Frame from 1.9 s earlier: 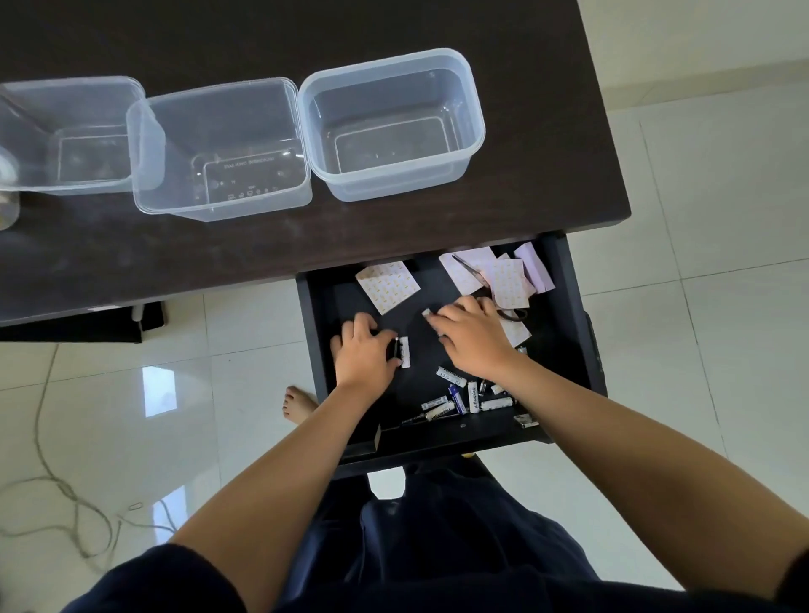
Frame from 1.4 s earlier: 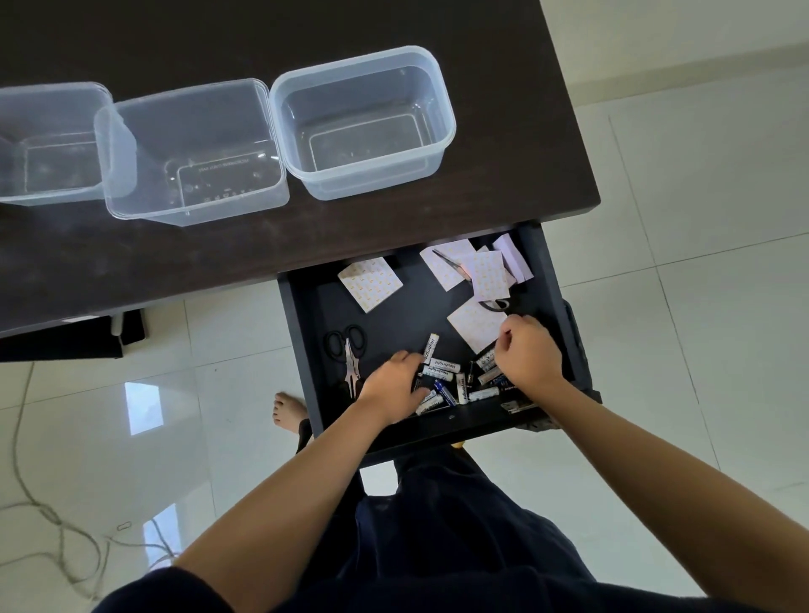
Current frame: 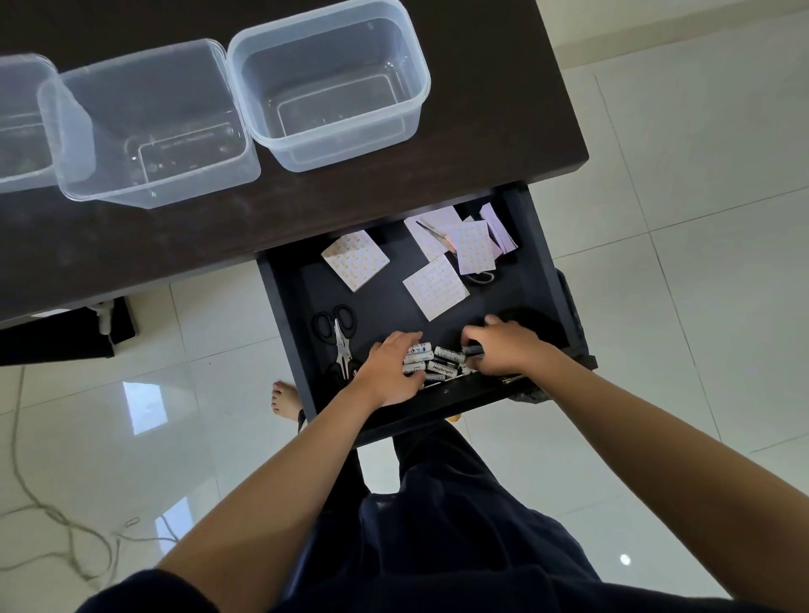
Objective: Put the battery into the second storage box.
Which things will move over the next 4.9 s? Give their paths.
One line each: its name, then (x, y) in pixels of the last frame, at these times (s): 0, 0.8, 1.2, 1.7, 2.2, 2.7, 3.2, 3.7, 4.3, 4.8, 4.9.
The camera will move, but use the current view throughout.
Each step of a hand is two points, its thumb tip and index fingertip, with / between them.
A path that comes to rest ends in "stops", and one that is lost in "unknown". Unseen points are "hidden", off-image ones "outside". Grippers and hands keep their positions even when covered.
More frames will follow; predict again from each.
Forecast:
large handful of batteries: (437, 363) (430, 355) (430, 358) (425, 369) (425, 377) (420, 379) (414, 378) (414, 347) (164, 210) outside outside
left hand: (423, 372)/(420, 333) (406, 371)/(385, 343) (417, 379)/(409, 328) (410, 387)/(411, 354) (414, 390)/(412, 374) (413, 395)/(408, 387) (403, 391)/(410, 385) (387, 359)/(393, 353) (120, 238)/(122, 225) outside outside
right hand: (466, 359)/(467, 344) (466, 336)/(466, 327) (445, 366)/(433, 340) (437, 364)/(432, 351) (438, 376)/(440, 373) (433, 388)/(431, 383) (431, 389)/(435, 386) (439, 348)/(449, 350) (167, 209)/(186, 220) outside outside

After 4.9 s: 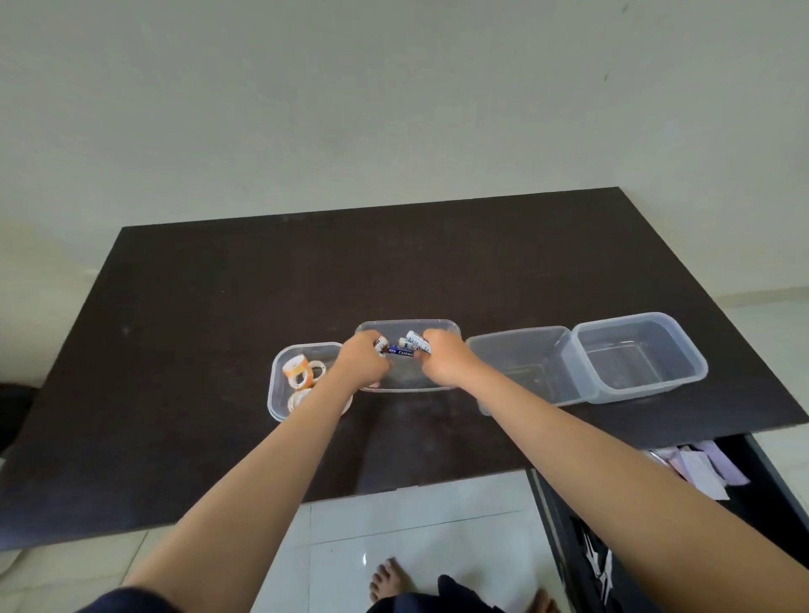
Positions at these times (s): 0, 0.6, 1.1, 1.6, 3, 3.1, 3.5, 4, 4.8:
large handful of batteries: (402, 345) (413, 372) (405, 368) stops
left hand: (386, 362)/(386, 354) (388, 360)/(394, 330) (481, 414)/(486, 400) (678, 566)/(672, 553) outside/(640, 573) outside/(645, 559) outside/(671, 609) outside/(677, 600) outside/(683, 601)
right hand: (418, 352)/(423, 357) (425, 352)/(413, 338) (523, 414)/(510, 407) (721, 548)/(712, 545) (723, 597)/(712, 589) (722, 598)/(709, 587) (706, 609)/(693, 601) (715, 612)/(699, 605) outside

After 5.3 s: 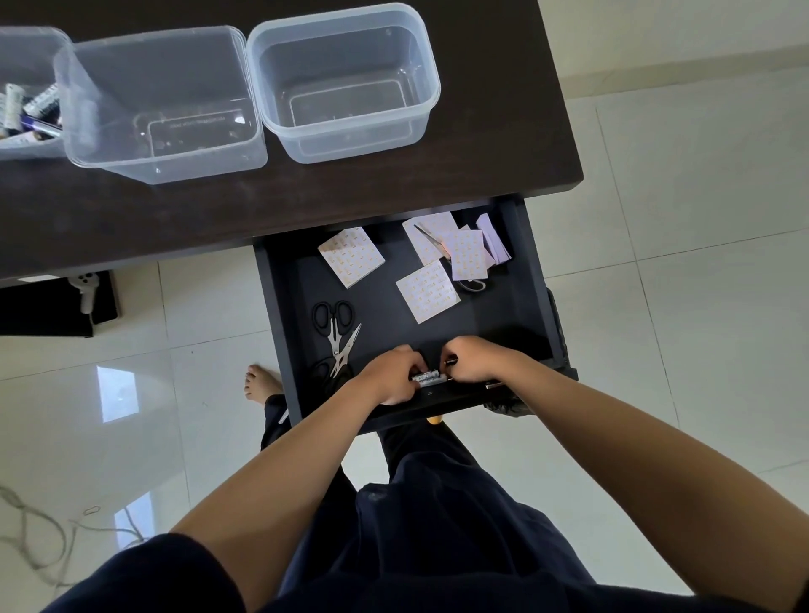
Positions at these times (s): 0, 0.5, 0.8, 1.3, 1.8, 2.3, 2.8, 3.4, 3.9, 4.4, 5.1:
small handful of white batteries: (429, 378) (433, 378) (435, 378) (434, 381) (423, 382) (414, 377) (357, 323) (57, 301) outside (35, 109) hidden
small handful of dark batteries: (449, 363) (473, 351) (468, 361) (477, 361) (483, 357) (473, 349) (421, 297) (96, 283) outside (5, 77) hidden
left hand: (414, 380)/(425, 366) (422, 379)/(434, 365) (425, 379)/(434, 368) (424, 382)/(430, 375) (422, 385)/(421, 377) (417, 384)/(412, 375) (359, 339)/(354, 334) (8, 335)/(10, 346) outside outside outside
right hand: (451, 370)/(442, 375) (474, 373)/(484, 364) (465, 378)/(465, 373) (484, 374)/(471, 375) (504, 362)/(487, 370) (480, 358)/(462, 359) (418, 296)/(422, 314) (87, 262)/(78, 290) outside (0, 85)/(8, 87) outside

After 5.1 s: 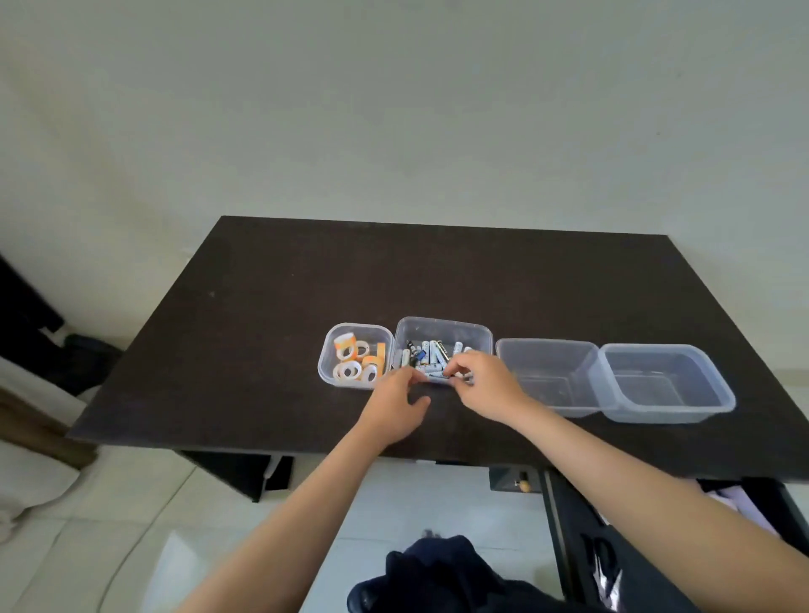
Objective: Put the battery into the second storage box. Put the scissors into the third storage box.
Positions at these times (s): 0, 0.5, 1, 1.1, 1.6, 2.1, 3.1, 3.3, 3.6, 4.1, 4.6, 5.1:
two black-handled scissors: (605, 579) (605, 579) (605, 579) (605, 579) (605, 579) (614, 585) (623, 595) (624, 595) (622, 600) (620, 600) (622, 597) (615, 577)
black-handled scissors: (703, 519) (703, 519) (703, 519) (703, 519) (703, 519) (686, 511) (673, 567) (681, 577) hidden hidden hidden hidden
patterned sticky note pad with green back: (612, 497) (612, 497) (612, 497) (612, 497) (612, 497) (612, 497) (612, 497) (612, 497) (611, 498) (673, 537) stops
patterned sticky note pad with tan back: (729, 524) (729, 524) (729, 524) (729, 524) (729, 520) (719, 526) outside outside outside outside outside outside
pale patterned sticky note pad: (694, 554) (694, 554) (694, 554) (694, 554) (694, 554) (694, 554) (672, 589) (683, 608) outside stops
pale pink sticky note pad: (678, 495) (678, 495) (678, 495) (678, 495) (678, 495) (678, 495) (673, 528) (683, 548) (697, 562) (724, 587) (737, 585) (761, 586)
lilac sticky note pad: (751, 508) (751, 508) (751, 508) (751, 508) (743, 502) hidden hidden hidden hidden outside outside (776, 572)
left hand: (427, 397)/(423, 377) (495, 559)/(488, 526) (668, 588)/(659, 565) (678, 594)/(657, 559) outside/(610, 566) outside/(607, 573) outside/(609, 570) outside/(608, 570) outside/(610, 585) outside/(605, 589) outside/(617, 598) outside/(670, 571)
right hand: (452, 378)/(445, 375) (513, 533)/(497, 528) (687, 564)/(672, 554) (712, 565)/(699, 548) (724, 559)/(733, 500) (714, 567)/(719, 504) (678, 593)/(649, 531) (679, 593)/(671, 558) (640, 564)/(613, 510) outside/(674, 560) outside outside/(709, 573)

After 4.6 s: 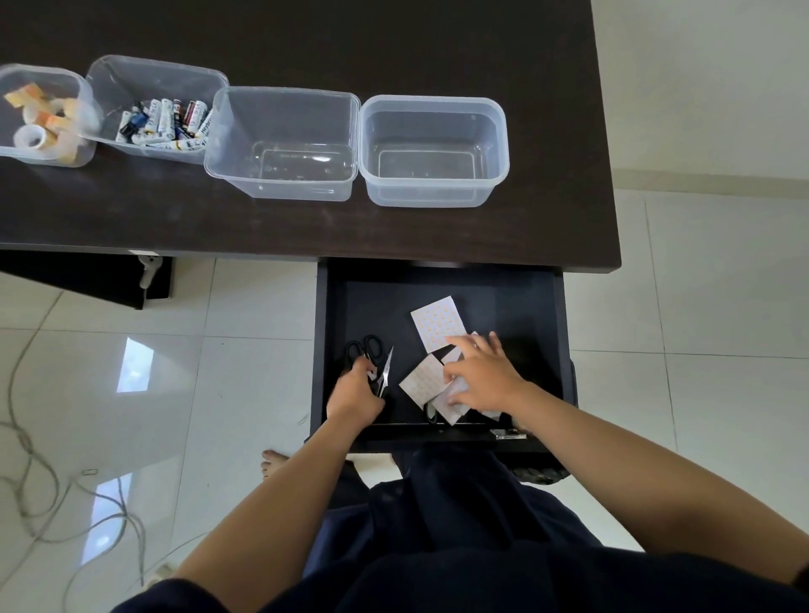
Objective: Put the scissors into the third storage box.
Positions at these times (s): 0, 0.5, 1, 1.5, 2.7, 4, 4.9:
two black-handled scissors: (374, 370) (370, 355) (370, 355) (370, 355) (378, 362) (380, 336) (277, 136)
black-handled scissors: hidden hidden (428, 373) (428, 373) (436, 374) (432, 351) (342, 185)
patterned sticky note pad with tan back: (449, 403) (432, 383) (419, 389) (411, 407) (413, 330) stops
pale patterned sticky note pad: (425, 380) (425, 380) (449, 396) (462, 395) (499, 396) stops
pale pink sticky note pad: (455, 358) (475, 357) (468, 355) (464, 366) (497, 360) (497, 360) hidden
lilac sticky note pad: (506, 378) (519, 348) stops
left hand: (380, 401)/(375, 371) (419, 414)/(426, 349) (408, 408)/(411, 363) (415, 399)/(408, 374) (401, 386)/(357, 359) (380, 352)/(377, 349) (275, 140)/(273, 132)
right hand: (447, 400)/(449, 384) (478, 412)/(470, 351) (466, 410)/(455, 359) (467, 396)/(464, 373) (427, 376)/(447, 373) (432, 362)/(434, 355) (342, 196)/(350, 189)

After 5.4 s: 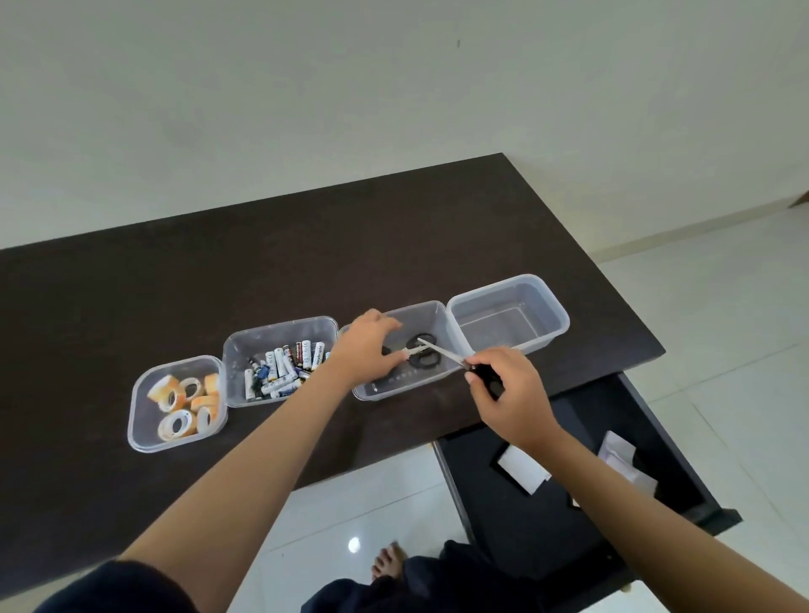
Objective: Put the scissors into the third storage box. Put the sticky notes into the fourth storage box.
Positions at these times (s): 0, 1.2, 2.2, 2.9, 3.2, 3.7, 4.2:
black-handled scissors: (465, 364) (402, 356) stops
patterned sticky note pad with tan back: (523, 468) (523, 468) (526, 459) (553, 482) (557, 482) (538, 491) (522, 507)
left hand: (407, 353)/(399, 324) (433, 400)/(399, 352) (542, 483)/(506, 439) (555, 488)/(558, 472) (562, 491)/(567, 470) (551, 508)/(526, 481) (531, 524)/(506, 493)
right hand: (472, 370)/(469, 364) (489, 401)/(484, 392) (607, 488)/(586, 448) (571, 448)/(565, 449) (560, 470)/(549, 458) (550, 459)/(546, 449) (539, 466)/(551, 443)

